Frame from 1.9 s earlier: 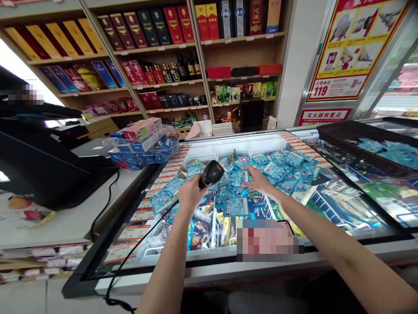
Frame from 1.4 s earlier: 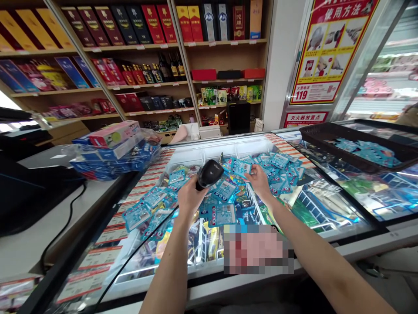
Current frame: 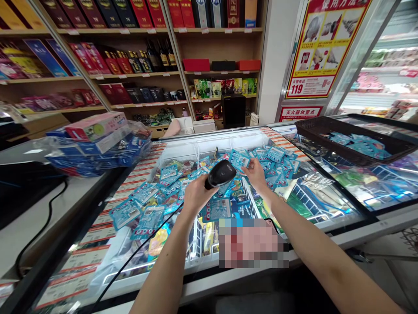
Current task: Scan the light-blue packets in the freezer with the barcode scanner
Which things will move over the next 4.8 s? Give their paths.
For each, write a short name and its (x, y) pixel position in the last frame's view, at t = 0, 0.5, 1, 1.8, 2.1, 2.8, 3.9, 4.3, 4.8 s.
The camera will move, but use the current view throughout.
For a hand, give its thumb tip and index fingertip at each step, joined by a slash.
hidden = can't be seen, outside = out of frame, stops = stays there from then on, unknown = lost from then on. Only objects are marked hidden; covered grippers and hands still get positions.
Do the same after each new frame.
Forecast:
black barcode scanner: (220, 174) (198, 170) (199, 171) (200, 171) (205, 171) (217, 175) (201, 169) (195, 167) (195, 170)
light-blue packet: (240, 161) (262, 153) (259, 154) hidden hidden hidden hidden hidden hidden
light-blue packet: (220, 185) (220, 185) (220, 185) (229, 173) (234, 167) (235, 167) (257, 152) stops
left hand: (216, 186)/(213, 180) (198, 181)/(192, 179) (198, 183)/(192, 178) (200, 182)/(193, 179) (204, 183)/(198, 179) (215, 187)/(210, 183) (203, 180)/(196, 178) (196, 179)/(190, 178) (196, 180)/(189, 178)
right hand: (242, 167)/(246, 160) (260, 157)/(272, 149) (251, 161)/(250, 160) (230, 178)/(235, 173) (238, 170)/(244, 167) (238, 170)/(243, 168) (260, 156)/(268, 154) (263, 156)/(271, 150) (235, 179)/(235, 175)

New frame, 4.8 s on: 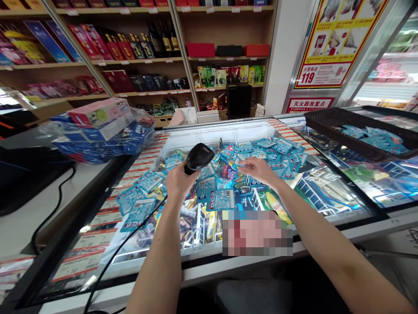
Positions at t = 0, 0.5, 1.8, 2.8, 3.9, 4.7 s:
black barcode scanner: (198, 159) (199, 159) (222, 166) (203, 158) (189, 163) (203, 163)
light-blue packet: (221, 200) (221, 200) (242, 157) (262, 144) (260, 147) (260, 147)
light-blue packet: (206, 188) (206, 188) (206, 188) (206, 188) (206, 188) (225, 185)
left hand: (199, 170)/(192, 167) (200, 170)/(193, 167) (219, 178)/(215, 173) (204, 170)/(197, 167) (191, 173)/(183, 171) (204, 174)/(197, 173)
right hand: (240, 169)/(239, 166) (231, 204)/(227, 188) (246, 163)/(249, 154) (263, 149)/(273, 140) (229, 192)/(218, 185) (228, 184)/(232, 175)

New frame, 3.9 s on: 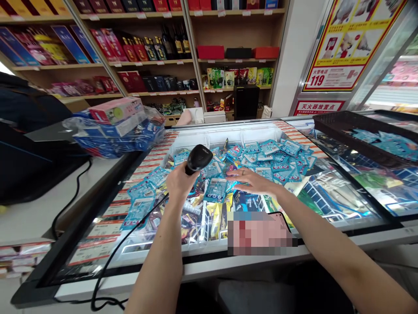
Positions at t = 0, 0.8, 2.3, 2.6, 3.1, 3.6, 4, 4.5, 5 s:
black barcode scanner: (198, 160) (212, 161) (229, 168) (230, 168) (227, 167) (207, 160) (199, 159) (191, 158) (195, 158)
light-blue packet: (216, 189) (233, 182) (246, 160) (246, 159) (247, 156) (270, 153) (265, 154) hidden hidden
left hand: (200, 170)/(192, 168) (212, 171)/(205, 170) (225, 179)/(222, 174) (225, 179)/(222, 175) (223, 178)/(220, 173) (206, 171)/(200, 168) (200, 169)/(192, 168) (193, 167)/(186, 167) (196, 168)/(189, 167)
right hand: (236, 189)/(226, 182) (235, 182)/(239, 174) (248, 164)/(253, 161) (248, 163)/(254, 161) (251, 160)/(257, 157) (270, 149)/(279, 145) (271, 150)/(274, 147) (220, 170)/(228, 175) (220, 170)/(229, 171)

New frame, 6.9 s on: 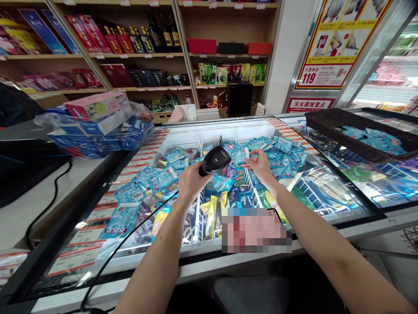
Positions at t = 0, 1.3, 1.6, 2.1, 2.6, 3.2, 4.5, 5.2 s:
black barcode scanner: (215, 160) (189, 156) (183, 155) (186, 155) (205, 161) (212, 164) (190, 157) (176, 155)
light-blue packet: hidden (204, 165) (204, 165) (217, 160) (238, 153) (237, 154) (244, 153) hidden
left hand: (214, 172)/(208, 169) (191, 166)/(184, 165) (186, 166)/(179, 166) (189, 165)/(181, 166) (205, 171)/(200, 166) (209, 174)/(204, 170) (192, 167)/(184, 167) (181, 164)/(173, 166)
right hand: (245, 158)/(250, 154) (242, 162)/(240, 158) (224, 166)/(227, 165) (222, 166)/(225, 160) (245, 159)/(248, 155) (245, 159)/(248, 156) (250, 156)/(250, 154) (217, 161)/(217, 160)

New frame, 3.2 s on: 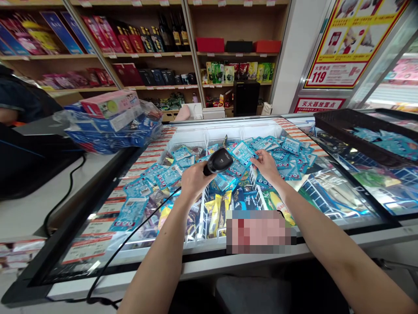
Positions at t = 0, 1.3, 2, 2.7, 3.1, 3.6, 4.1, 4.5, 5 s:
black barcode scanner: (218, 162) (196, 155) (183, 152) (186, 154) (202, 155) (220, 160) (222, 160) stops
light-blue packet: hidden (211, 161) (211, 161) (222, 159) (238, 154) stops
left hand: (215, 173)/(210, 168) (198, 165)/(190, 165) (187, 162)/(180, 163) (189, 162)/(182, 164) (204, 165)/(197, 164) (220, 170)/(214, 166) (222, 171)/(217, 166) stops
right hand: (251, 159)/(254, 156) (256, 155)/(257, 154) (223, 160)/(223, 159) (225, 160)/(230, 156) (243, 155)/(250, 152) (242, 158)/(246, 156) stops

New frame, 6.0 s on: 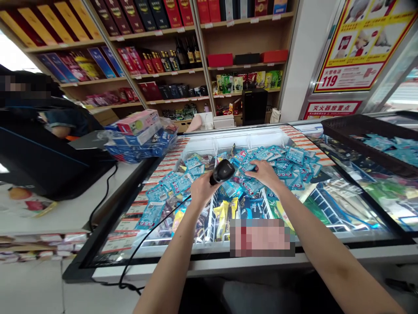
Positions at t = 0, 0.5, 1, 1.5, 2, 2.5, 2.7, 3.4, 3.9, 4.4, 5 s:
black barcode scanner: (222, 172) (209, 178) (134, 205) (120, 212) (162, 190) (184, 177) (187, 176) (194, 177) (203, 173) (230, 167) (238, 170)
bunch of light-blue packets: (168, 188) (168, 188) (176, 193) (165, 198) (202, 186) (215, 179) (216, 180) (216, 180) hidden hidden hidden
light-blue packet: hidden hidden hidden hidden hidden hidden (222, 180) (232, 176) (240, 163) (254, 158) (255, 161)
left hand: (220, 182)/(216, 176) (207, 189)/(203, 184) (134, 220)/(130, 218) (119, 226)/(116, 224) (160, 201)/(158, 199) (183, 188)/(178, 184) (185, 186)/(181, 183) (194, 187)/(188, 186) (203, 183)/(198, 180) (228, 178)/(224, 174) (236, 181)/(233, 178)
right hand: (245, 174)/(250, 164) (245, 179)/(250, 164) (179, 205)/(183, 189) (146, 220)/(151, 199) (191, 189)/(195, 179) (211, 169)/(214, 161) (218, 164)/(220, 156) (235, 179)/(240, 172) (249, 163)/(248, 164) (261, 163)/(264, 155) (261, 165)/(261, 162)

